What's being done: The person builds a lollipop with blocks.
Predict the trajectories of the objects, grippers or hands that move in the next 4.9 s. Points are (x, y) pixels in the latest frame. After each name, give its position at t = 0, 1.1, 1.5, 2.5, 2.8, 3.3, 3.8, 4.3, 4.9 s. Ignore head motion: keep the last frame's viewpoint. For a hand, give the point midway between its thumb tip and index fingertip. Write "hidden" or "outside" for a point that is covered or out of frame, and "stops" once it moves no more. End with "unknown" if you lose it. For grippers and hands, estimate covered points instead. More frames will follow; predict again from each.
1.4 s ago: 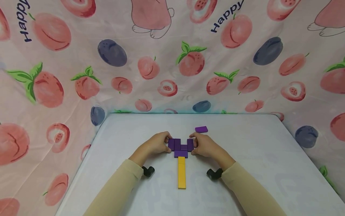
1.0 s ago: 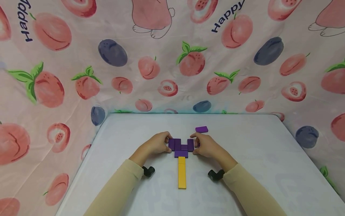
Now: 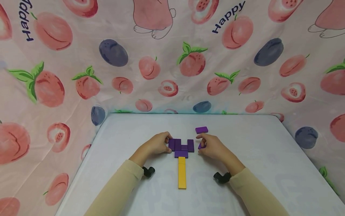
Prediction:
small purple square block: (202, 146) (202, 146) (202, 146) (201, 145) (200, 143) (198, 141) (195, 140) (192, 140) (187, 139)
right hand: (198, 145) (202, 147) (203, 146) (202, 145) (201, 143) (199, 142) (196, 141) (193, 141) (188, 139)

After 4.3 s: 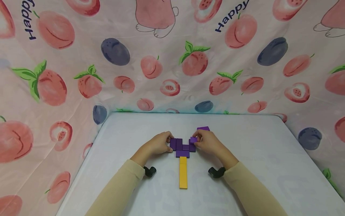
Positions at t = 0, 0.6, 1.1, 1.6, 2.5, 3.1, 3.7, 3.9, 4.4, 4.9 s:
small purple square block: (194, 140) (189, 138) (186, 138) (186, 139) stops
right hand: (195, 140) (190, 139) (187, 139) (187, 140) (187, 141) (188, 140) (191, 139) (192, 138) (196, 136) (199, 134)

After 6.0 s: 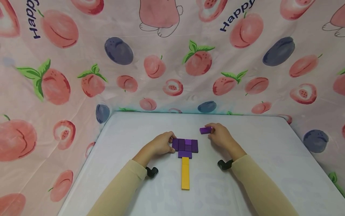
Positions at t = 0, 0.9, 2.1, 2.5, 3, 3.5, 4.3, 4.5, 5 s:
purple rectangular block: (206, 130) (206, 130) (205, 131) (203, 131) (199, 131) (196, 132) (191, 133) (190, 133) (188, 134)
right hand: (208, 131) (208, 129) (208, 131) (206, 131) (202, 132) (199, 132) (194, 133) (193, 133) (191, 134)

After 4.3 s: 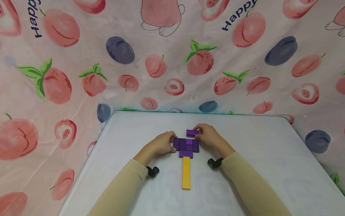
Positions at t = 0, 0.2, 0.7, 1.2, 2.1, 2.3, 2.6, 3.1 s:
purple rectangular block: (192, 133) (191, 133) (189, 134) (187, 134) stops

